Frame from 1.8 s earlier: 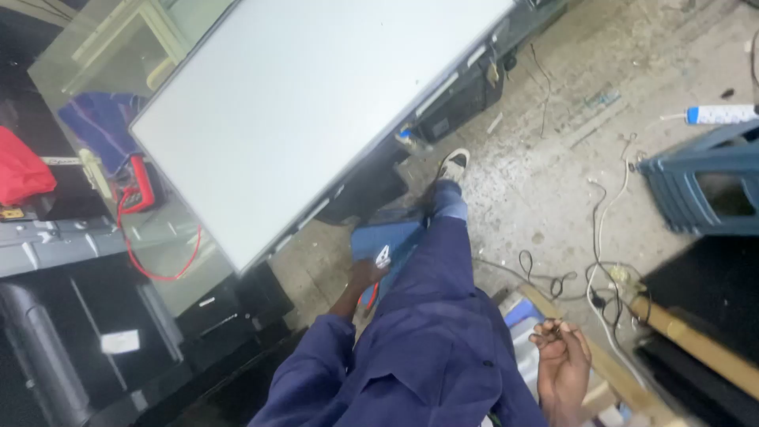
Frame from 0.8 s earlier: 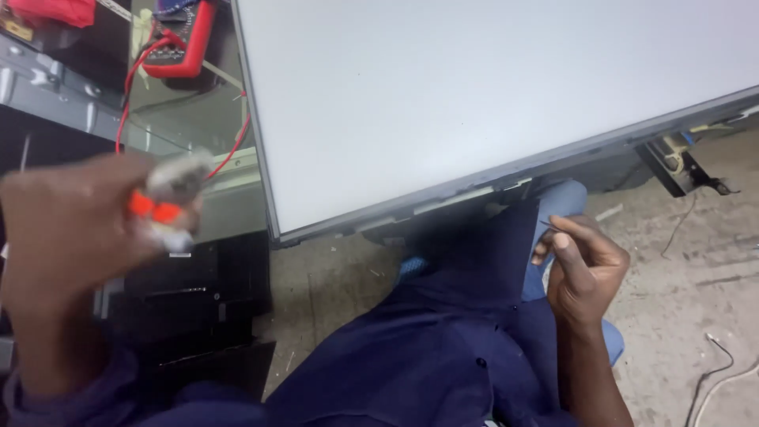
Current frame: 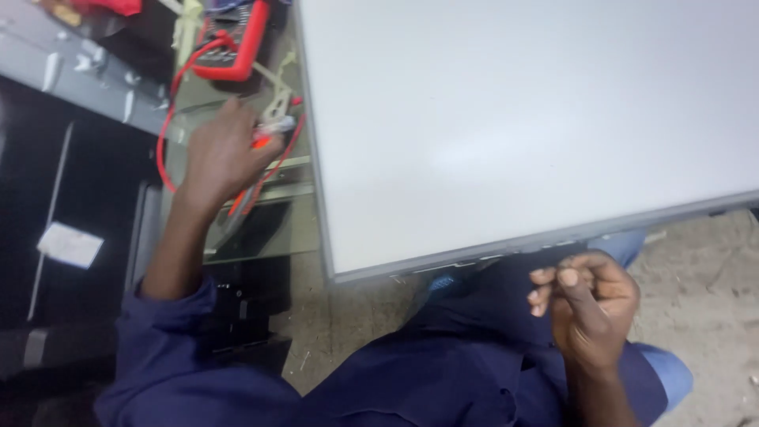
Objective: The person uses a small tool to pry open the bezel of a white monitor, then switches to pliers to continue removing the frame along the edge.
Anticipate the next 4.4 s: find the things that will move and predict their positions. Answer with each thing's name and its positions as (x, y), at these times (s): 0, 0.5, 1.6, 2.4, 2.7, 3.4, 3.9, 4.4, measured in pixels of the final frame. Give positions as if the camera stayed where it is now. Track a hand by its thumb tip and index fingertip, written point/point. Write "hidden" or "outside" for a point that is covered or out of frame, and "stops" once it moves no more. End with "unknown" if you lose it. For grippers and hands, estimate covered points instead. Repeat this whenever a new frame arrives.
orange-handled pliers: (257, 154) (272, 146) stops
small metal pry tool: (565, 268) (561, 247) (560, 242) (567, 239) (568, 239) (574, 242) (575, 253) (577, 248)
white monitor panel with gray bezel: (546, 89) (546, 89) (569, 101) (571, 99) (573, 100) (573, 98) (561, 102) (561, 105)
left hand: (275, 137)/(252, 132) (293, 96)/(279, 67) (340, 76)/(317, 29) (339, 79)/(311, 34) (339, 80)/(307, 38) (331, 77)/(307, 36) stops
right hand: (562, 273)/(566, 270) (568, 252)/(558, 252) (561, 253)/(567, 233) (566, 251)/(576, 233) (566, 251)/(581, 232) (576, 255)/(597, 222) (573, 264)/(583, 254) (576, 256)/(578, 255)

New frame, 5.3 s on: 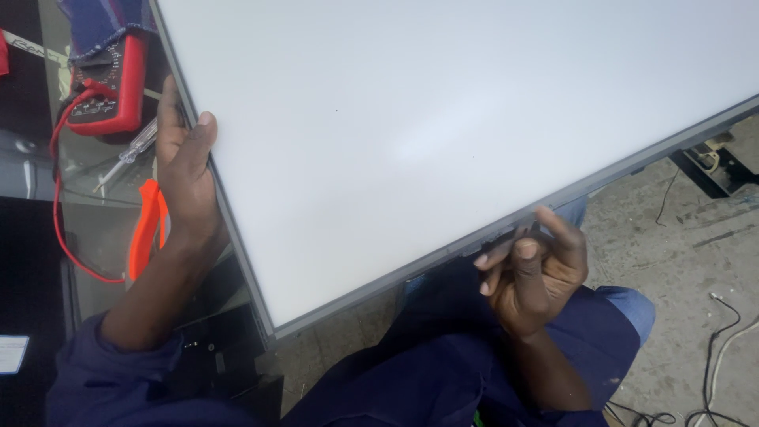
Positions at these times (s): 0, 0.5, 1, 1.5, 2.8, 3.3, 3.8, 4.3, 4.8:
small metal pry tool: (524, 231) (504, 235) (501, 237) (496, 240) (498, 239) (501, 236) (504, 248) (517, 237) (497, 252)
white monitor panel with gray bezel: (463, 89) (458, 90) (458, 91) (458, 91) (461, 87) (463, 86) (468, 86) (464, 87) (457, 103)
left hand: (206, 118)/(173, 76) (206, 118)/(174, 75) (206, 119)/(173, 77) (212, 122)/(173, 80) stops
right hand: (526, 245)/(538, 213) (508, 248)/(513, 222) (506, 248)/(511, 223) (497, 251)/(510, 226) (506, 253)/(519, 233) (503, 252)/(511, 221) (509, 265)/(505, 236) (522, 251)/(524, 243) (504, 258)/(500, 260)

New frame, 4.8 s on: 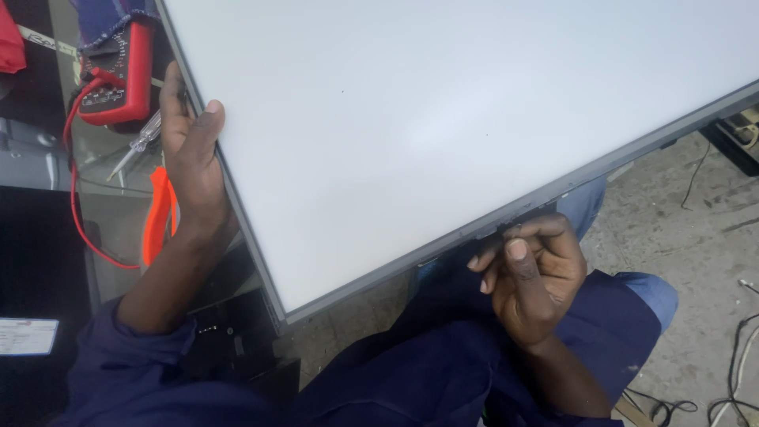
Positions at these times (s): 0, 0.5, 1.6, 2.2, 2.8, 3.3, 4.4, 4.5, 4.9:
small metal pry tool: (511, 234) (492, 241) (491, 245) (478, 248) (479, 247) (506, 240) (498, 260) (499, 262) (512, 271)
white monitor panel with gray bezel: (468, 77) (448, 95) (447, 95) (449, 94) (457, 87) (466, 86) (472, 75) (472, 75) (573, 76)
left hand: (214, 108)/(177, 65) (223, 106)/(181, 62) (222, 107)/(183, 64) (218, 107)/(178, 64) (216, 108)/(176, 64) (221, 123)/(178, 78) (262, 139)/(204, 85) (263, 141)/(205, 86) (393, 294)/(378, 248)
right hand: (518, 240)/(514, 243) (500, 248)/(499, 251) (501, 251)/(497, 252) (487, 255)/(488, 256) (484, 255)/(485, 255) (506, 244)/(511, 246) (513, 260)/(522, 261) (518, 264)/(528, 264) (511, 277)/(535, 282)

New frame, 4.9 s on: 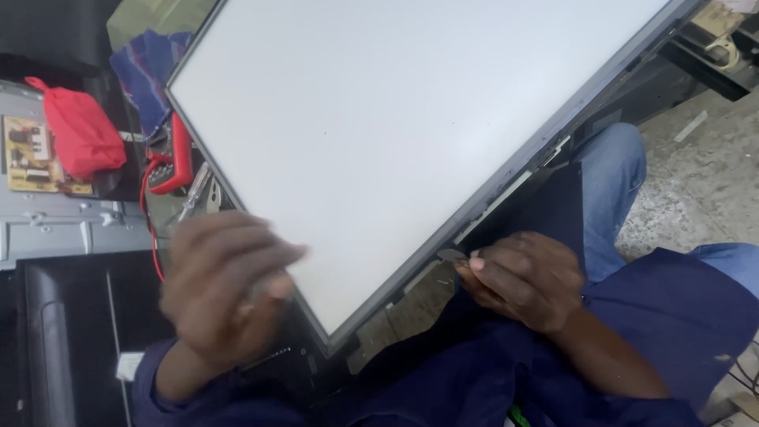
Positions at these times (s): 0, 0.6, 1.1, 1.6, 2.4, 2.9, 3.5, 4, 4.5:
small metal pry tool: (454, 256) (465, 244) (465, 238) (462, 238) (467, 237) stops
white monitor panel with gray bezel: (415, 83) (439, 75) (435, 74) (434, 76) (433, 77) (432, 77) (431, 74) (427, 77) (424, 77)
left hand: (286, 282)/(297, 251) (466, 259)/(454, 243) (467, 254)/(455, 239) (467, 243)/(453, 230) (467, 246)/(429, 254) (463, 246)/(436, 247) (452, 237)/(449, 220) (449, 248)/(446, 224) (451, 257)/(443, 221)
right hand: (459, 262)/(472, 262) (465, 255)/(479, 244) (464, 243)/(475, 243) (466, 242)/(478, 238) (474, 246)/(481, 236) (470, 242)/(482, 232) stops

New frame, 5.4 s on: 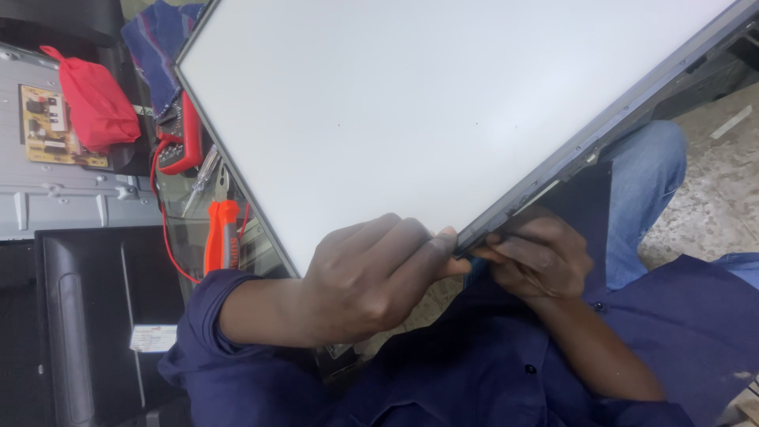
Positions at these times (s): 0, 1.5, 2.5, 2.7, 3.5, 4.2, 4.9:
left hand: (465, 262)/(445, 238) (465, 261)/(457, 227) (459, 250)/(443, 246) (456, 249)/(446, 242) (458, 261)/(470, 217) (449, 265)/(465, 222) (444, 261)/(466, 220)

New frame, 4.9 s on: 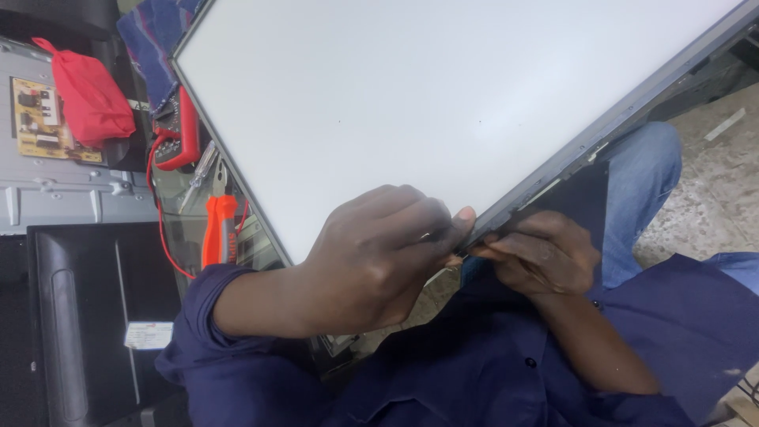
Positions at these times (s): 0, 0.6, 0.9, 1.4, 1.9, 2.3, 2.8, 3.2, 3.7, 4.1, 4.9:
small metal pry tool: (478, 243) (478, 240) (479, 238) (478, 239) (479, 238) (480, 236) (486, 232) (489, 228) (484, 233) stops
left hand: (451, 254)/(473, 212) (447, 241)/(468, 205) (446, 236)/(470, 202) (452, 233)/(467, 201) (448, 233)/(469, 198) (453, 234)/(469, 198) (454, 239)/(470, 199) (457, 240)/(472, 200) (460, 236)/(470, 197) (456, 225)/(471, 198) (457, 220)/(474, 196)
right hand: (480, 238)/(491, 240) (479, 242)/(491, 241) (482, 244)/(495, 237) (480, 237)/(494, 240) (474, 241)/(495, 239) (478, 249)/(498, 236) (487, 231)/(504, 231) (493, 228)/(509, 230) (509, 223)/(498, 226) (491, 235)/(501, 234) (484, 232)/(502, 236)

